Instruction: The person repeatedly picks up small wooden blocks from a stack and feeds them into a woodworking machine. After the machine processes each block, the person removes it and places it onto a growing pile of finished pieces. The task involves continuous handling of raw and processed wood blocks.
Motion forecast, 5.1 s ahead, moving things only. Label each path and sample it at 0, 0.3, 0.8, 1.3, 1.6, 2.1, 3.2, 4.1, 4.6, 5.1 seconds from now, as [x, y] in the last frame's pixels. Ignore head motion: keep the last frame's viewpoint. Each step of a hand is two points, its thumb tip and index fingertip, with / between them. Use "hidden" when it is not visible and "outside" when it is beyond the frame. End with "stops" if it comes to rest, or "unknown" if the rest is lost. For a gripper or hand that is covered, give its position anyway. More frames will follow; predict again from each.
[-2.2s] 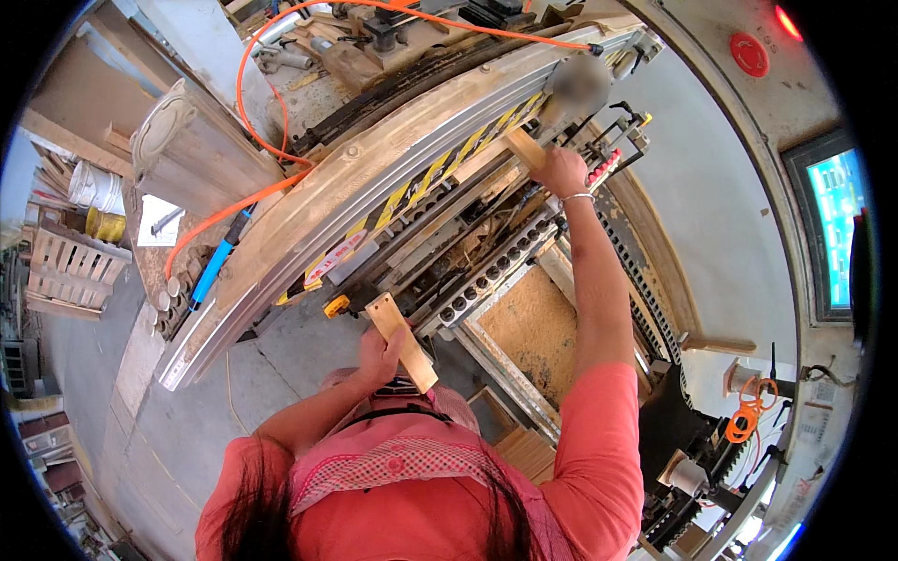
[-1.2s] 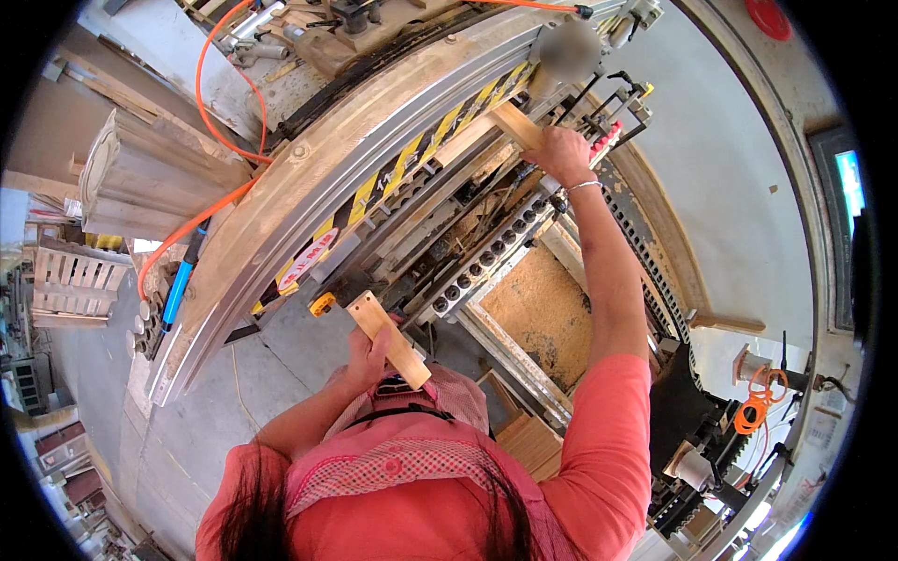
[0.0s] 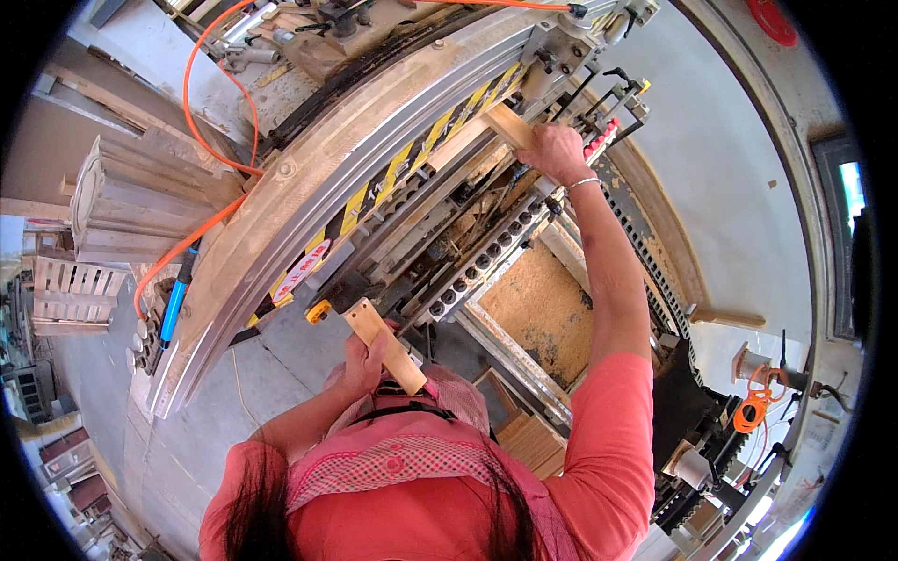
small wooden block: [384, 345] [387, 346] [386, 348] [391, 345] [380, 343] [263, 301] [267, 239] hidden hidden hidden
small wooden block: [518, 133] [518, 133] [517, 133] [519, 132] [521, 129] [556, 162] [556, 162] [521, 136] [525, 128] [523, 127]
left hand: [381, 334]/[390, 328] [384, 337]/[394, 331] [385, 336]/[394, 330] [389, 333]/[395, 330] [373, 335]/[383, 331] [259, 299]/[253, 291] [274, 264]/[271, 258] [405, 339]/[403, 318] stops
right hand: [519, 154]/[541, 146] [520, 153]/[539, 144] [521, 153]/[541, 145] [521, 149]/[540, 141] [523, 146]/[546, 133] [537, 229]/[549, 211] [557, 295]/[571, 285] [519, 155]/[541, 144] [526, 150]/[550, 143] [523, 146]/[546, 141]

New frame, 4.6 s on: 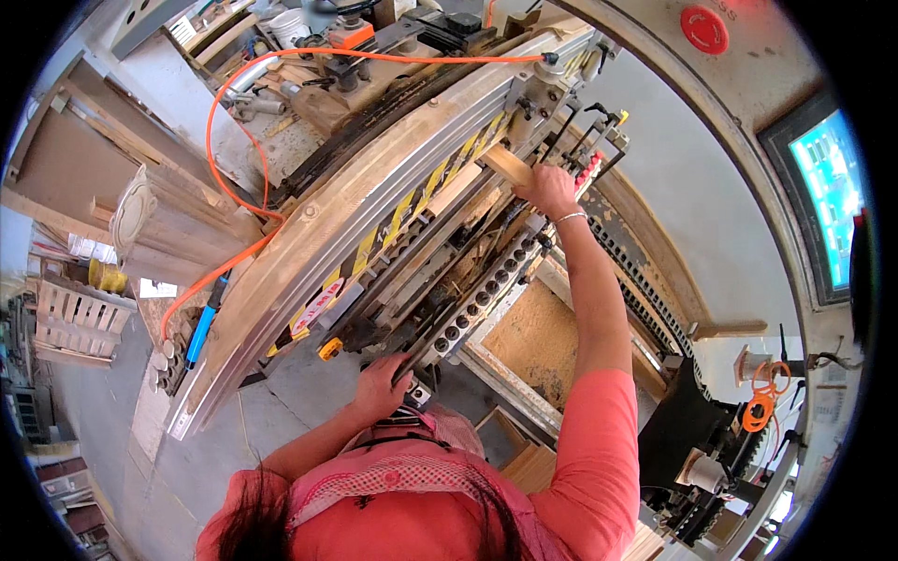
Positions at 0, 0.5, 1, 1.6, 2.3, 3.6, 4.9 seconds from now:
small wooden block: hidden hidden hidden hidden hidden [474, 496] [484, 327]
left hand: [409, 375]/[407, 356] [407, 375]/[406, 357] [406, 376]/[405, 359] [405, 376]/[402, 360] [414, 356]/[415, 331] [413, 369]/[412, 340] [399, 368]/[399, 343]
right hand: [516, 191]/[538, 183] [514, 188]/[535, 182] [513, 188]/[533, 182] [512, 188]/[531, 182] [472, 381]/[490, 374] [475, 518]/[469, 501] [493, 334]/[484, 346]

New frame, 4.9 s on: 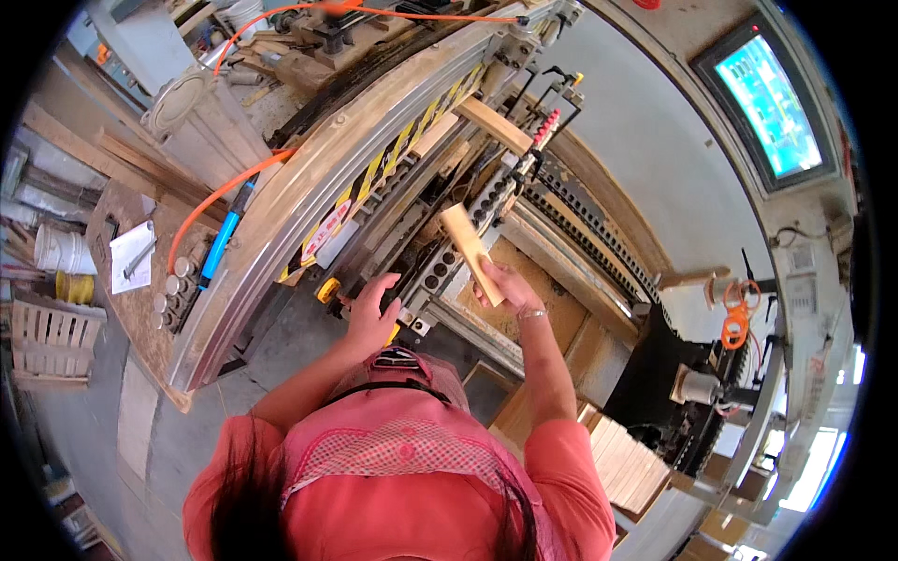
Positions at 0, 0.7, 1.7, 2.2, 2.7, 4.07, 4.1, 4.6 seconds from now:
small wooden block: [494, 125] [494, 125] [492, 120] [434, 249] [423, 257] [425, 289] stops
small wooden block: [473, 255] [447, 245] [499, 115] [458, 238] [491, 151] [489, 121] [487, 119] [480, 115]
left hand: [397, 302]/[396, 276] [449, 255]/[451, 244] [435, 267]/[433, 245] [451, 259]/[450, 244] [435, 268]/[422, 246] [436, 295]/[431, 284] stops
right hand: [483, 259]/[474, 274] [479, 264]/[479, 229] [512, 142]/[520, 128] [465, 274]/[477, 252] [498, 185]/[510, 171] [490, 137]/[507, 132] [489, 136]/[506, 131] [477, 131]/[495, 125]

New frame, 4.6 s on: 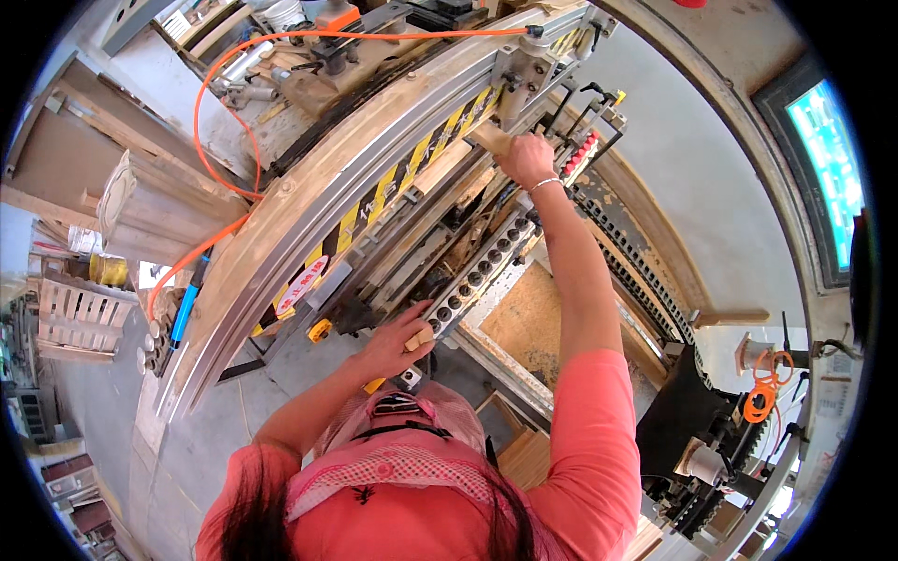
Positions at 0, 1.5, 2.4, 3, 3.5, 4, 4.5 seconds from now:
small wooden block: [420, 338] [417, 341] [252, 308] [282, 266] [273, 267] hidden hidden
small wooden block: [498, 143] [496, 144] [510, 176] [506, 168] [502, 161] [502, 161] [513, 155]
left hand: [432, 347]/[426, 331] [428, 349]/[426, 335] [247, 310]/[240, 298] [270, 269]/[271, 264] [265, 268]/[266, 263] [342, 359]/[347, 353] [411, 339]/[410, 315]
right hand: [496, 159]/[518, 152] [504, 158]/[525, 154] [531, 195]/[547, 175] [554, 381]/[566, 376] [519, 429]/[533, 421] [542, 316]/[555, 302] [523, 177]/[540, 160]

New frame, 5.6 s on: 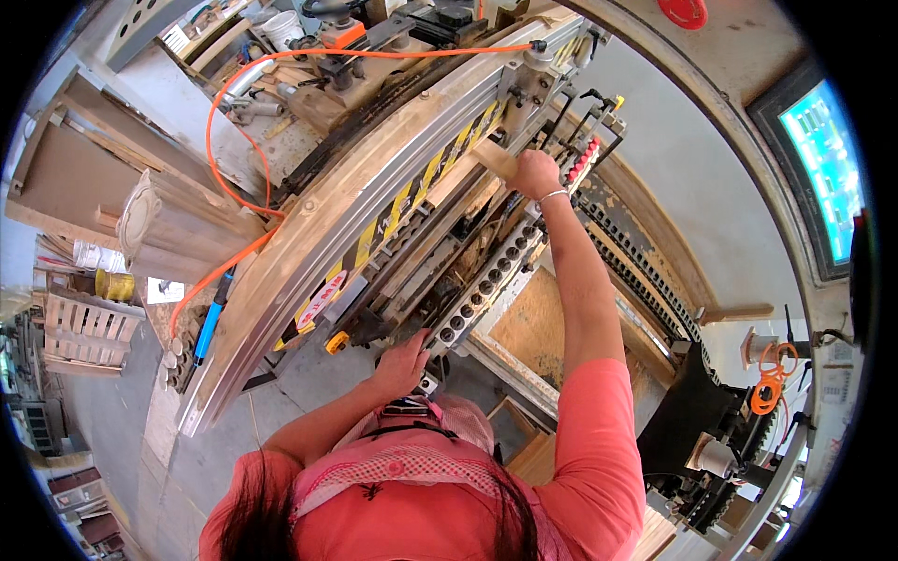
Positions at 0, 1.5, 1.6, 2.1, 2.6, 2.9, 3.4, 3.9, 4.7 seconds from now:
left hand: [426, 352]/[426, 332] [425, 356]/[423, 332] [425, 355]/[424, 332] [424, 353]/[422, 331] [421, 352]/[419, 330] [420, 342]/[417, 320] [429, 327]/[431, 301] [428, 318]/[433, 293] [432, 325]/[433, 297]
right hand: [509, 183]/[524, 173] [505, 177]/[517, 169] [505, 178]/[518, 169] [502, 177]/[515, 168] [503, 179]/[510, 169] [494, 176]/[505, 159] [445, 479]/[458, 479] [453, 557]/outside [459, 558]/outside

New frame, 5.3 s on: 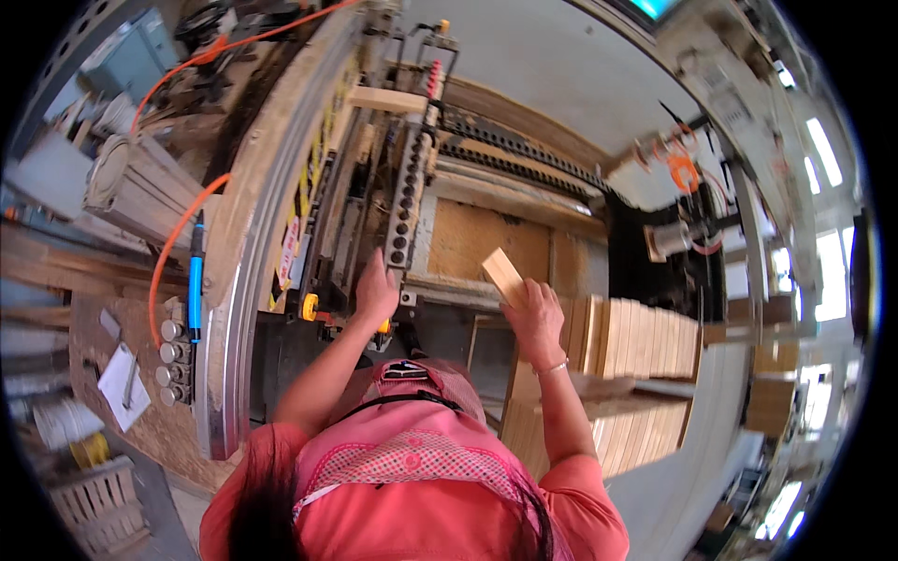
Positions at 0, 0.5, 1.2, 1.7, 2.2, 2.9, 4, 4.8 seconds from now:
small wooden block: [389, 100] [389, 100] [388, 203] [384, 255] [384, 272] [382, 272] [390, 271] [390, 270]
small wooden block: [511, 283] [377, 104] [409, 181] [391, 104] [377, 106] [376, 104] stops
left hand: [390, 272]/[377, 249] [386, 287]/[376, 262] [410, 227]/[391, 206] [392, 259]/[377, 242] [391, 272]/[385, 254] [388, 271]/[383, 252] [398, 272]/[393, 261] [399, 275]/[394, 263]
right hand: [507, 306]/[525, 285] [394, 118]/[401, 103] [430, 206]/[429, 190] [410, 125]/[412, 107] [384, 126]/[394, 109] [389, 121]/[398, 106] [376, 119]/[390, 105] [375, 118]/[389, 107]

